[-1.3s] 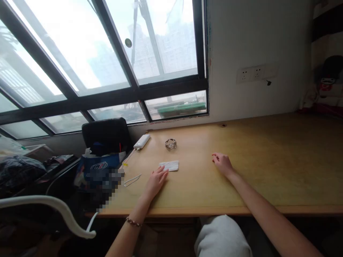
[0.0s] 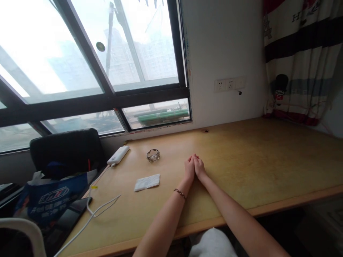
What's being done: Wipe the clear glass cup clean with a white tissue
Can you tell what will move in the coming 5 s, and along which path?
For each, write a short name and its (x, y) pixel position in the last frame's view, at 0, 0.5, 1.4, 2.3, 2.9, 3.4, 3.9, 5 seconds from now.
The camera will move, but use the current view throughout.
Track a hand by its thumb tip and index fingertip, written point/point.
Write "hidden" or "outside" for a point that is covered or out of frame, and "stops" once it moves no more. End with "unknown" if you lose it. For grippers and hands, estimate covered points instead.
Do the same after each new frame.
white tissue: (147, 183) (147, 183) (147, 183) (147, 183) (147, 183) (147, 183) (147, 183) (191, 162)
left hand: (196, 156)/(199, 158) (193, 159)/(198, 162) (192, 158)/(197, 162) (192, 158)/(196, 162) (194, 158)/(197, 164) (193, 158)/(196, 164) (194, 158)/(194, 162) (185, 161)/(185, 160)
right hand: (195, 155)/(190, 161) (192, 159)/(187, 167) (190, 160)/(185, 165) (191, 160)/(186, 166) (194, 157)/(191, 162) (194, 157)/(191, 163) (195, 158)/(192, 164) (194, 163)/(193, 162)

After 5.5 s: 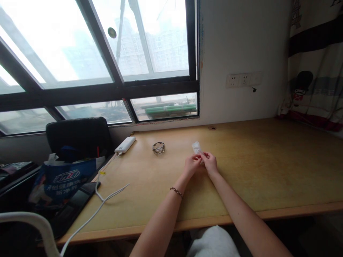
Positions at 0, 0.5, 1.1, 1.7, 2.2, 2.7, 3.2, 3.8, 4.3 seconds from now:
clear faceted glass cup: (159, 148) (159, 148) (159, 148) (158, 148) (164, 146) (198, 150) (196, 151) (191, 155) (187, 150)
white tissue: (197, 148) (195, 150) (197, 154) (199, 155) (198, 156) (203, 153) (202, 150) (195, 149) (195, 159)
left hand: (202, 158)/(203, 156) (199, 154)/(196, 155) (189, 152)/(190, 152) (163, 151)/(160, 147) (167, 152)/(167, 150) (199, 160)/(201, 155) (198, 157)/(196, 152) (188, 155)/(193, 156) (190, 154)/(186, 150)
right hand: (202, 154)/(202, 154) (200, 155)/(201, 154) (203, 153)/(201, 152) (204, 152)/(202, 152) (207, 151)/(203, 150) (204, 151)/(202, 147) (204, 151)/(201, 150) (200, 154)/(197, 147) (197, 155)/(194, 153)

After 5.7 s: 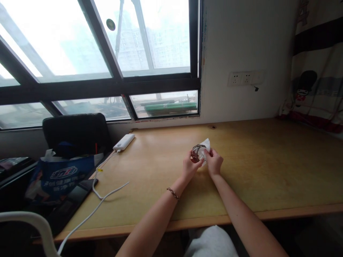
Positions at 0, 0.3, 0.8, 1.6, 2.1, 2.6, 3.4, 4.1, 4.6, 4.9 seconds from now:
white tissue: (204, 149) (202, 155) (203, 157) (202, 160) (200, 163) (202, 160) (198, 164) (202, 161) (199, 160) (198, 161)
left hand: (204, 161)/(198, 151) (199, 157)/(195, 149) (200, 158)/(198, 153) (196, 154)/(199, 154) (200, 159)/(198, 154) (201, 159)/(200, 155) (195, 154)/(198, 154) (200, 157)/(199, 152) (199, 158)/(198, 151) (197, 156)/(197, 155)
right hand: (206, 151)/(206, 150) (200, 154)/(199, 156) (204, 152)/(203, 156) (203, 152)/(202, 156) (200, 157)/(198, 159) (202, 154)/(201, 159) (198, 155)/(196, 159) (202, 152)/(201, 159) (198, 157)/(197, 158) (196, 159)/(195, 160)

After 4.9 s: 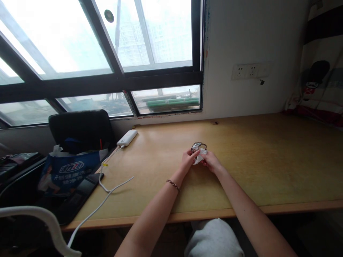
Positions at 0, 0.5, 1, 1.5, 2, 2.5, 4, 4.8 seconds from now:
white tissue: (200, 156) (202, 152) (201, 158) (205, 153) (201, 157) (202, 159) (204, 159) (207, 151)
left hand: (200, 151)/(200, 151) (192, 147)/(198, 150) (201, 151)/(205, 152) (195, 148)/(202, 155) (197, 148)/(201, 154) (198, 149)/(201, 152) (198, 151)/(200, 156) (210, 161)/(211, 161)
right hand: (198, 154)/(198, 155) (203, 149)/(202, 155) (203, 150)/(199, 156) (205, 149)/(205, 152) (203, 152)/(201, 158) (203, 152)/(203, 154) (202, 149)/(202, 152) unknown

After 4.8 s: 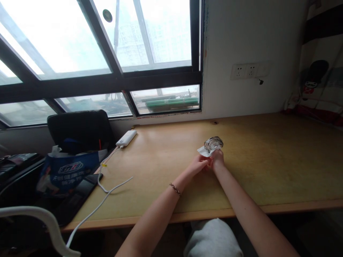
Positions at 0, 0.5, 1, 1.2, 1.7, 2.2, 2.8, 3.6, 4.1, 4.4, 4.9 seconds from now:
clear faceted glass cup: (201, 149) (202, 146) (197, 151) (199, 151) (199, 149) (200, 145) (207, 147) (197, 154) (207, 154) (208, 153) (205, 150)
white tissue: (206, 151) (197, 152) (193, 151) (192, 151) (191, 147) (196, 153) (205, 155) (189, 150) (194, 152) (197, 153) (198, 148)
left hand: (209, 161)/(210, 161) (202, 152)/(202, 156) (195, 153)/(196, 153) (192, 153)/(194, 148) (191, 150)/(195, 144) (197, 156)/(200, 155) (207, 157)/(207, 163) (190, 146)/(190, 151) unknown

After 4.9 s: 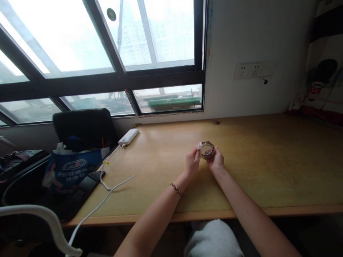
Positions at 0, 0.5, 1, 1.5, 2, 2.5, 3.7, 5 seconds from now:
white tissue: (199, 148) (198, 145) (201, 146) (203, 158) (204, 151) (204, 149) (200, 148) (194, 147)
left hand: (201, 150)/(203, 144) (199, 149)/(201, 143) (200, 149)/(203, 145) (202, 152)/(205, 149) (207, 157)/(211, 149) (206, 156)/(211, 149) (211, 162)/(218, 159) (201, 148)/(200, 143)
right hand: (215, 146)/(213, 150) (211, 145)/(210, 150) (209, 146)/(210, 151) (219, 145)/(217, 150) (218, 147)/(217, 147) (216, 147)/(214, 146) (211, 149)/(209, 150) (211, 144)/(206, 144)

